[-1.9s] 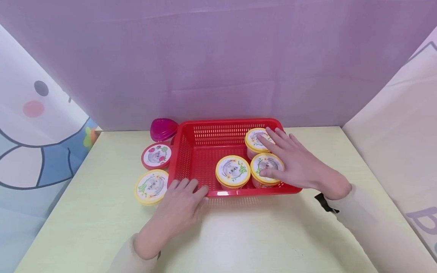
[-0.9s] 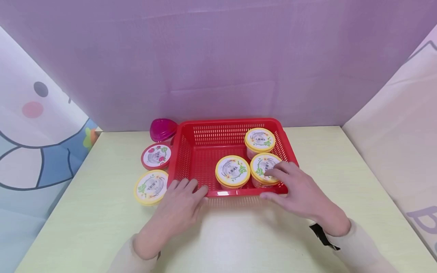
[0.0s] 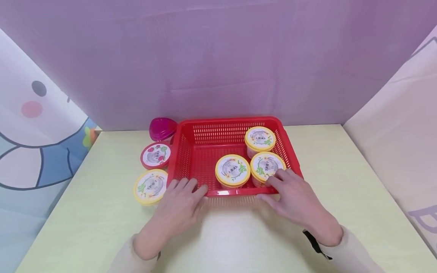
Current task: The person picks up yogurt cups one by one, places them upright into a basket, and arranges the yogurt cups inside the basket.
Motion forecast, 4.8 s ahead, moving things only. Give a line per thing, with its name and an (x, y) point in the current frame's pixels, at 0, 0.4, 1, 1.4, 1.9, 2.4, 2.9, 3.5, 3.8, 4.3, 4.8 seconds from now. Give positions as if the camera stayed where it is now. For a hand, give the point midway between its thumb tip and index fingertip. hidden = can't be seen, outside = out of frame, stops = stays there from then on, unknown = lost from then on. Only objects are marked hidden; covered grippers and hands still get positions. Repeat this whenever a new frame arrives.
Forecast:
left hand: (205, 199) (205, 200) (206, 199) (205, 187) (199, 167) (184, 146) (176, 132) (167, 128) stops

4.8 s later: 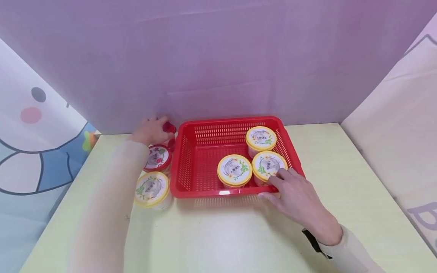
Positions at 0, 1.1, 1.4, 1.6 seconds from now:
yogurt cup with magenta domed lid: (165, 133) (161, 129) (161, 126) (161, 124)
left hand: (169, 130) (164, 127) (165, 123) (165, 120)

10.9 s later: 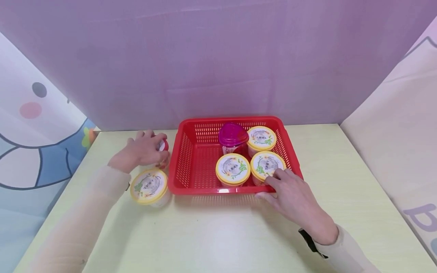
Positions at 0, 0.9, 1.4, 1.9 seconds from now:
red-rimmed strawberry yogurt cup: (155, 152) (152, 138) (158, 128) (173, 124)
left hand: (165, 146) (161, 131) (168, 122) (182, 115)

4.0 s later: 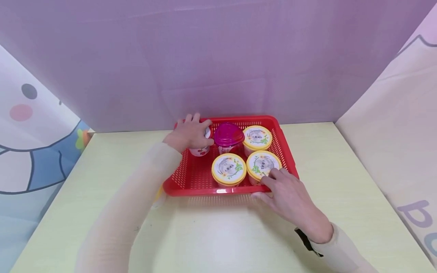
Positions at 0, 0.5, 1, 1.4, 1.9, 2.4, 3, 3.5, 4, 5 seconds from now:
yellow-rimmed yogurt cup: (158, 196) (158, 196) (158, 196) (158, 196) (158, 196) (158, 196) (158, 196) (158, 196) (158, 196) (141, 189)
left hand: (210, 133) (210, 137) (211, 140) (210, 136) (207, 125) (195, 129) unknown

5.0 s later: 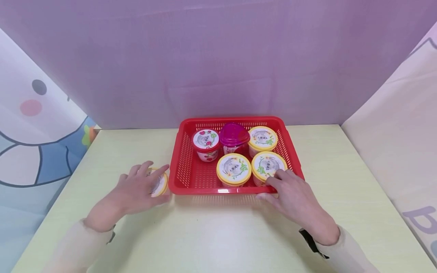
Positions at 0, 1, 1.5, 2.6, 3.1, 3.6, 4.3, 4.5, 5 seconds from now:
yellow-rimmed yogurt cup: (152, 187) (149, 180) (148, 172) (154, 154) (169, 147) (183, 148) (197, 154) (198, 159) (199, 166)
left hand: (168, 182) (162, 175) (161, 167) (166, 149) (180, 146) (195, 148) (208, 157) (208, 162) (211, 170)

